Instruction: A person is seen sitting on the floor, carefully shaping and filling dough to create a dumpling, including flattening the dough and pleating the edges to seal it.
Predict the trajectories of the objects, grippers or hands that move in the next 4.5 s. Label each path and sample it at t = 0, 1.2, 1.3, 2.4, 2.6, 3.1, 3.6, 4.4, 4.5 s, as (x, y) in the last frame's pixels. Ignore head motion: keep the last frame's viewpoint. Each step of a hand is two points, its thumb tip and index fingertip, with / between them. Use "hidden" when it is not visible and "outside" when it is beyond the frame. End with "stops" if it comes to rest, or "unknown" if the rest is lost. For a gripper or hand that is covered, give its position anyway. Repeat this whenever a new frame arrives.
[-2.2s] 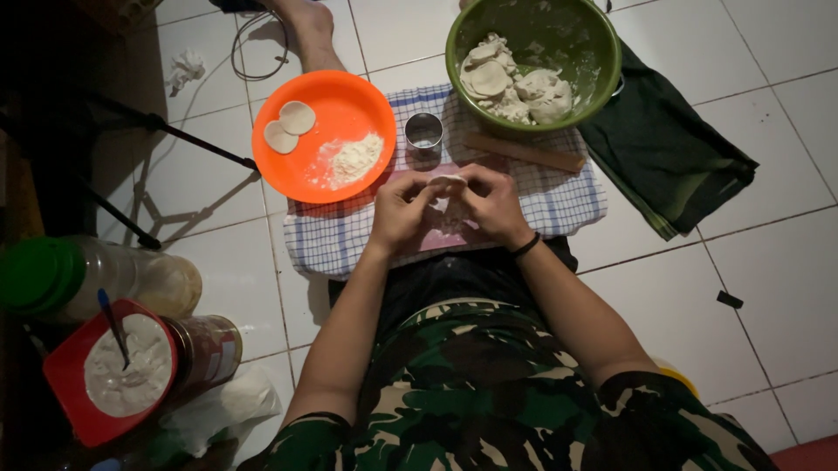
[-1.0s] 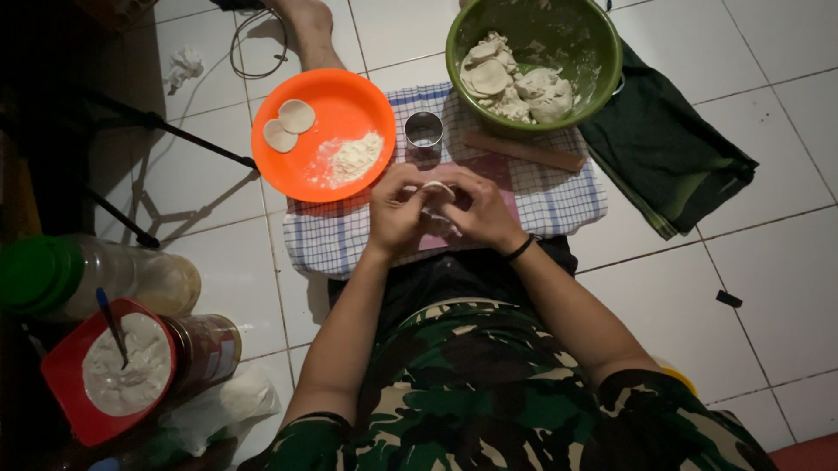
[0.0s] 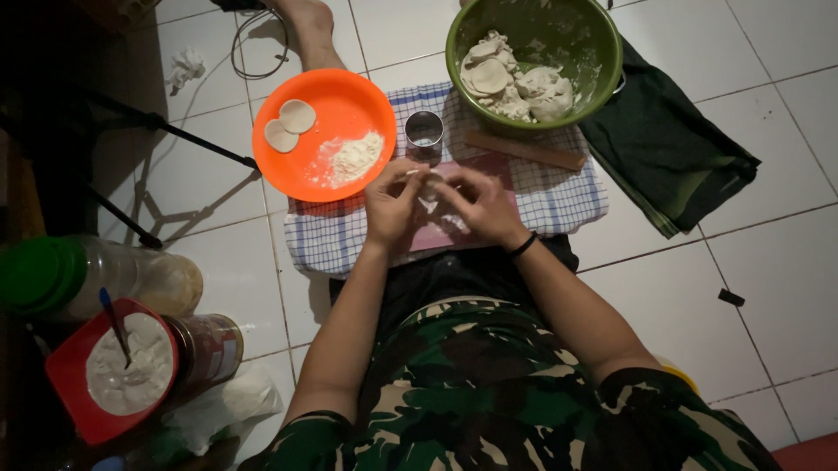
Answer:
small white dough disc: (426, 181) (443, 173) (450, 176) (445, 175) (451, 175) (442, 170) (452, 174) stops
left hand: (430, 174)/(430, 169) (432, 175)/(425, 169) (436, 178)/(431, 170) (432, 177)/(427, 172) (437, 174)/(432, 167) (443, 184)/(431, 169) (449, 192)/(440, 166) (431, 167)/(434, 162) (431, 175)/(436, 158)
right hand: (437, 191)/(441, 189) (439, 193)/(449, 165) (443, 188)/(450, 165) (448, 180)/(446, 162) (460, 172)/(460, 159) (452, 176)/(452, 147) (468, 164)/(469, 150) (449, 183)/(452, 161) (457, 181)/(454, 164)

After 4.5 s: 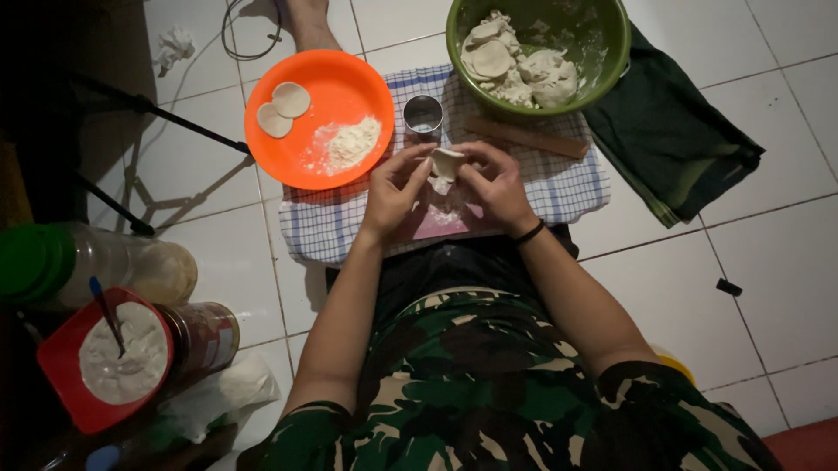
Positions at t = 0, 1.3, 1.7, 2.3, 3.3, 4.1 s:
left hand: (429, 163)/(434, 146) (434, 167)/(428, 158) (441, 169)/(435, 161) (432, 161)/(430, 150) (445, 179)/(442, 145) (435, 166)/(434, 157)
right hand: (456, 170)/(452, 153) (433, 183)/(438, 161) (444, 177)/(445, 170) (441, 170)/(439, 158) (458, 175)/(453, 167) (436, 183)/(438, 164)

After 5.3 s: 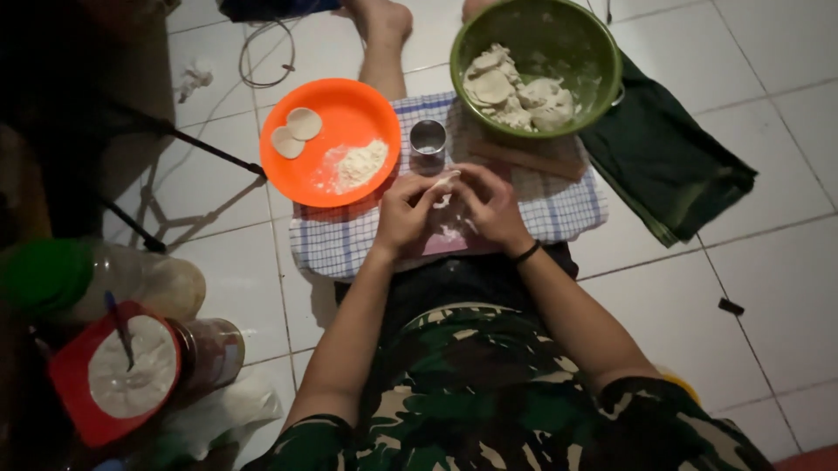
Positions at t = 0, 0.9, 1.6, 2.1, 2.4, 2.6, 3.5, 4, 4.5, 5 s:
small white dough disc: (445, 181) (447, 192) (445, 191) (457, 189) (453, 196) (456, 193) (456, 195) (451, 185) (446, 193) (440, 178)
left hand: (446, 189)/(448, 184) (452, 196)/(447, 191) (445, 188)/(442, 181) (446, 190)/(450, 189) (451, 202)/(448, 186) (454, 201)/(454, 184) (458, 210)/(469, 183) (448, 192)/(448, 185) (449, 201)/(449, 191) (444, 184)/(444, 178)
right hand: (453, 187)/(452, 168) (454, 193)/(447, 188) (452, 186)/(449, 178) (447, 197)/(448, 184) (449, 205)/(448, 208) (452, 197)/(446, 206) (449, 202)/(459, 216) (444, 205)/(444, 191) (449, 205)/(447, 205) (449, 195)/(445, 189)

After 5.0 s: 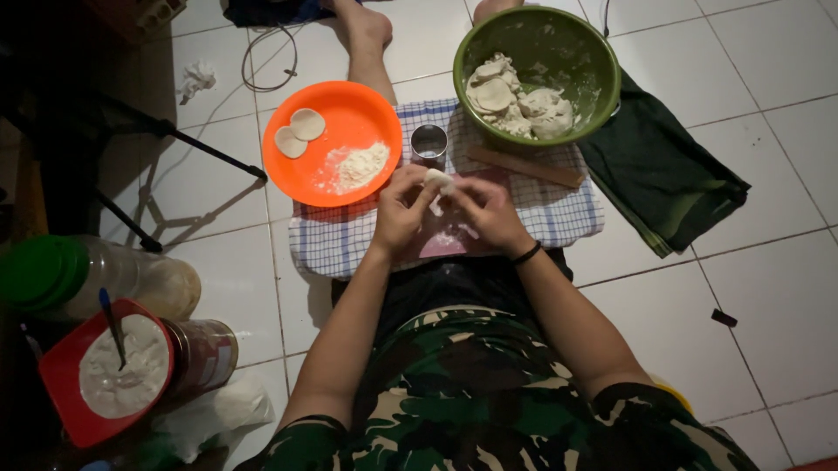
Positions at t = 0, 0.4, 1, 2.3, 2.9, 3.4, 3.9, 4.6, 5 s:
small white dough disc: (439, 181) (440, 174) (447, 187) (459, 192) (448, 199) (459, 192) (461, 183) (445, 191) (445, 199)
left hand: (442, 186)/(442, 180) (430, 174)/(428, 170) (439, 183)/(441, 179) (455, 212)/(454, 193) (449, 197)/(451, 190) (457, 208)/(459, 176) (449, 195)/(448, 172) (445, 191)/(445, 177) (448, 201)/(443, 196)
right hand: (447, 197)/(443, 191) (453, 185)/(449, 167) (453, 189)/(455, 190) (459, 189)/(453, 197) (439, 214)/(437, 190) (452, 197)/(445, 187) (458, 188)/(448, 174) (440, 209)/(435, 187) (451, 211)/(431, 182)

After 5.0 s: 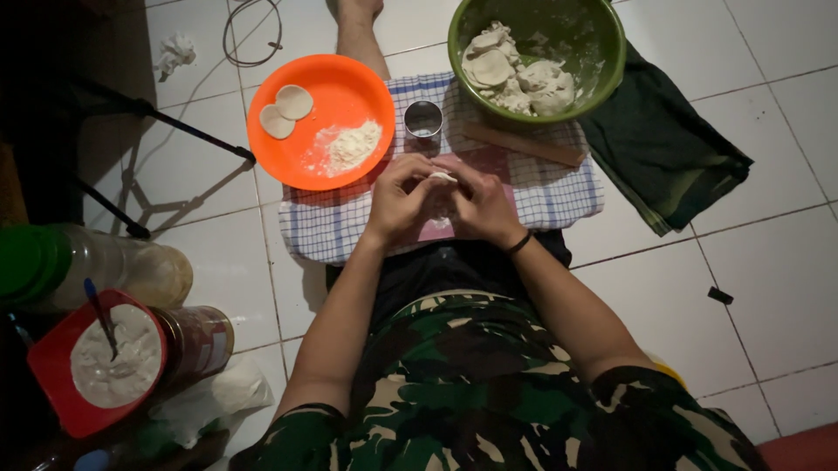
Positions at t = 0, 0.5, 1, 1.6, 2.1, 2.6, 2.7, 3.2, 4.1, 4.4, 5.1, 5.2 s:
left hand: (445, 181)/(440, 177) (433, 164)/(431, 160) (441, 176)/(439, 166) (448, 178)/(440, 157) (442, 170)/(432, 147) (442, 166)/(435, 154) (443, 169)/(438, 157) (444, 173)/(438, 167) (444, 173)/(441, 153) (439, 168)/(439, 157) stops
right hand: (449, 192)/(428, 162) (436, 183)/(438, 158) (442, 174)/(444, 160) (442, 176)/(444, 157) (439, 176)/(441, 162) stops

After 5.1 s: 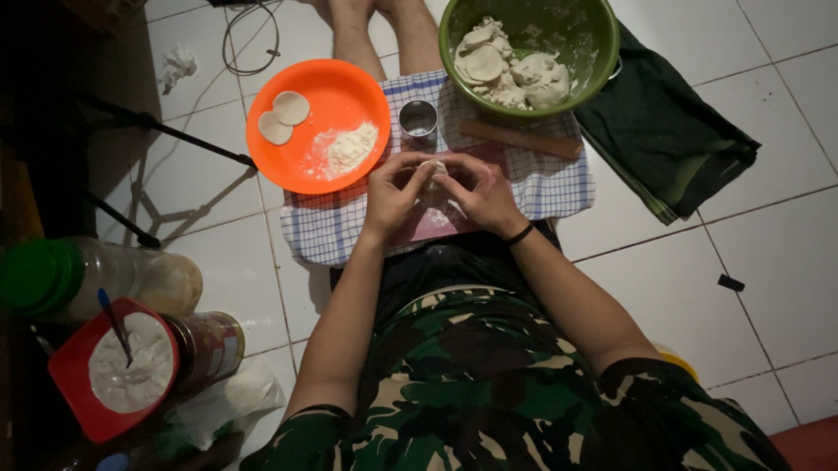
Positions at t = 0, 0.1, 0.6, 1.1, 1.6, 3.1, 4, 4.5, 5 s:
left hand: (437, 162)/(436, 153) (439, 165)/(438, 157) (435, 169)/(427, 158) (429, 165)/(425, 159) (440, 169)/(435, 149) (440, 169)/(431, 163) (434, 167)/(427, 152) (438, 166)/(428, 153) (430, 178)/(431, 168)
right hand: (433, 181)/(434, 164) (433, 180)/(433, 164) (436, 182)/(438, 170) (424, 197)/(422, 165) (440, 173)/(436, 156) (427, 195)/(422, 147) (441, 169)/(435, 154) (439, 173)/(435, 152) (441, 176)/(432, 155)

